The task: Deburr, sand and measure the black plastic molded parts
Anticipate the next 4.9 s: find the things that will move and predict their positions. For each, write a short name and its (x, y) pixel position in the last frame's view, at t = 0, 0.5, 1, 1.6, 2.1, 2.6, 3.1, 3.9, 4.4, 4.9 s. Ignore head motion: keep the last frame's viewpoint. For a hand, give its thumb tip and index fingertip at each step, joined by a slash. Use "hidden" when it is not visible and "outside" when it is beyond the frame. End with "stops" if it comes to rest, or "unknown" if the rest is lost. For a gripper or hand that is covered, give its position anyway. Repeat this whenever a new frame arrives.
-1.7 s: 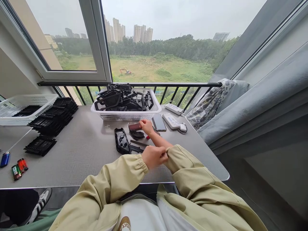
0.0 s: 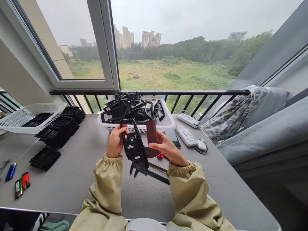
black plastic molded frame part: (134, 145) (137, 148) (139, 149) (139, 144) (140, 143) (140, 144) (142, 144) (141, 137) (139, 138) (144, 136)
folded reddish-brown sandpaper sheet: (152, 137) (153, 142) (154, 142) (155, 143) (157, 146) (157, 151) (159, 149) (158, 146) (152, 149) (162, 147)
left hand: (127, 127)/(125, 127) (132, 132)/(134, 130) (135, 137)/(138, 130) (140, 134)/(140, 132) (141, 134)/(142, 133) (142, 136)/(143, 134) (141, 136)/(143, 134) (139, 131)/(140, 128) (138, 129)/(138, 130) (138, 133)/(144, 127)
right hand: (147, 144)/(149, 138) (155, 138)/(152, 135) (154, 135)/(149, 129) (152, 137)/(148, 132) (155, 141)/(154, 144) (156, 144)/(155, 148) (158, 143)/(155, 142) (161, 142)/(155, 135) (153, 142)/(147, 139) (161, 137)/(157, 134)

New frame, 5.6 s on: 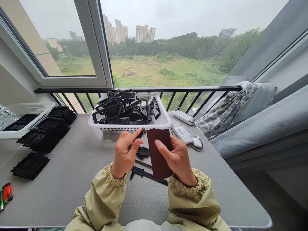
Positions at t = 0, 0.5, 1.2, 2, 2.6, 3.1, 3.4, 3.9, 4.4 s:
black plastic molded frame part: (139, 137) (138, 139) (135, 149) (142, 150) (142, 148) (141, 149) (140, 152) (146, 157) (143, 159)
folded reddish-brown sandpaper sheet: (160, 153) (159, 154) (154, 164) (162, 157) (162, 161) (162, 162) (163, 159) (163, 162) (165, 159)
left hand: (139, 141)/(141, 128) (132, 136)/(136, 129) (140, 140)/(133, 138) (141, 146)/(138, 139) (142, 150)/(142, 138) (140, 146)/(145, 138) (136, 140)/(141, 135) (138, 149)/(145, 146) (139, 141)/(143, 136)
right hand: (155, 140)/(154, 143) (156, 141)/(153, 141) (154, 155)/(148, 153) (160, 145)/(154, 143) (156, 151)/(157, 158) (157, 153)/(158, 160) (159, 146)/(155, 145) (158, 148)/(156, 151) (161, 142)/(158, 143)

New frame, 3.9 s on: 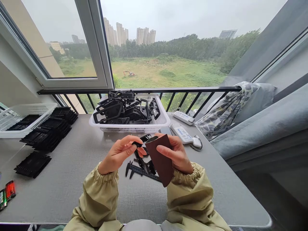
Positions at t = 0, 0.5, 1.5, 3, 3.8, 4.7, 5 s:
black plastic molded frame part: (144, 154) (141, 156) (143, 152) (140, 147) (142, 151) (133, 134) (146, 132)
folded reddish-brown sandpaper sheet: (161, 158) (163, 156) (161, 160) (156, 162) (161, 160) (158, 171) (165, 156)
left hand: (136, 146)/(144, 143) (137, 139)/(142, 135) (145, 142)/(140, 135) (136, 137)/(137, 134) (142, 140)/(136, 133) (114, 133)/(111, 132) (131, 132)/(126, 134)
right hand: (156, 146)/(154, 149) (159, 140)/(156, 141) (155, 143)/(154, 147) (148, 147)/(144, 148) (153, 144)/(151, 146) (151, 147)/(147, 147) (168, 138)/(164, 136)

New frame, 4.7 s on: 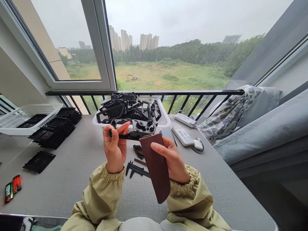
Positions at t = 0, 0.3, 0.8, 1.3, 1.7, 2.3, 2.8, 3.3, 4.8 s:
black plastic molded frame part: (133, 132) (146, 130) (144, 130) (144, 126) (146, 127) (145, 129) (142, 129) (143, 127) (144, 127)
folded reddish-brown sandpaper sheet: (156, 166) (163, 153) (162, 153) (152, 161) (153, 161) (157, 158) (153, 160) (150, 156) (158, 155)
left hand: (115, 129)/(113, 129) (131, 130)/(127, 132) (132, 134)/(126, 135) (130, 138)/(131, 137) (133, 141)/(134, 139) (130, 136)/(129, 136) (127, 132)/(124, 135) (133, 139)/(131, 138) (136, 133)/(120, 122)
right hand: (150, 143)/(146, 144) (166, 135)/(163, 134) (161, 137)/(158, 134) (146, 145)/(147, 150) (146, 145)/(152, 154) (150, 142)/(153, 149) (147, 145)/(150, 153) (146, 142)/(150, 152) (156, 141)/(155, 145)

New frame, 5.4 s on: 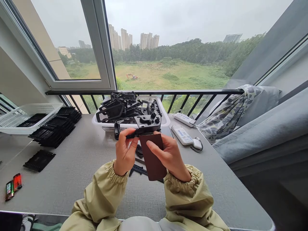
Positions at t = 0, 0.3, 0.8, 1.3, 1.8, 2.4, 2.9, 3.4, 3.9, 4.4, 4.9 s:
black plastic molded frame part: (140, 127) (140, 128) (140, 129) (140, 131) (136, 131) (130, 145) (131, 148) (130, 150) (132, 151) (130, 149) (135, 148)
folded reddish-brown sandpaper sheet: (154, 156) (155, 156) (156, 157) (164, 154) (154, 157) (151, 170) (149, 172) (149, 172) (149, 173) (148, 173) (152, 171)
left hand: (137, 138)/(134, 131) (137, 140)/(136, 131) (134, 137)/(130, 132) (130, 133)/(121, 126) (137, 134)/(135, 132) (139, 150)/(137, 151) (141, 155)/(143, 154) (141, 156)/(141, 155) (142, 157)/(143, 154) (138, 155)/(138, 156) (137, 155)/(136, 157)
right hand: (147, 141)/(150, 148) (147, 141)/(151, 149) (149, 141)/(151, 147) (163, 134)/(160, 134) (154, 140)/(151, 139) (148, 155)/(148, 158) (146, 158)/(150, 165) (145, 159)/(147, 166) (144, 160)/(146, 165) (144, 160)/(146, 165) (153, 155)/(151, 157)

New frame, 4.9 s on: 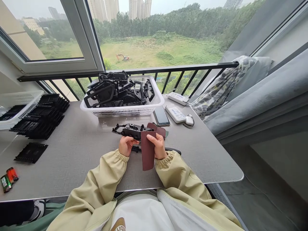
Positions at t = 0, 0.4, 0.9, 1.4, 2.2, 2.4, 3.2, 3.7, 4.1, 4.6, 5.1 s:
left hand: (132, 137)/(131, 139) (140, 137)/(140, 136) (133, 134)/(133, 131) (133, 134)/(135, 134) (137, 134)/(132, 130) (137, 133)/(132, 130) (135, 131)/(133, 131) (137, 133)/(135, 132) (136, 132)/(134, 132) (136, 133)/(131, 130) (135, 133)/(130, 130)
right hand: (147, 135)/(145, 137) (145, 137)/(142, 138) (142, 137)/(143, 141) (141, 138)/(145, 144) (148, 134)/(147, 136) (146, 135)/(145, 136) (141, 137)/(141, 140) (140, 139)/(144, 144) (141, 138)/(144, 143) stops

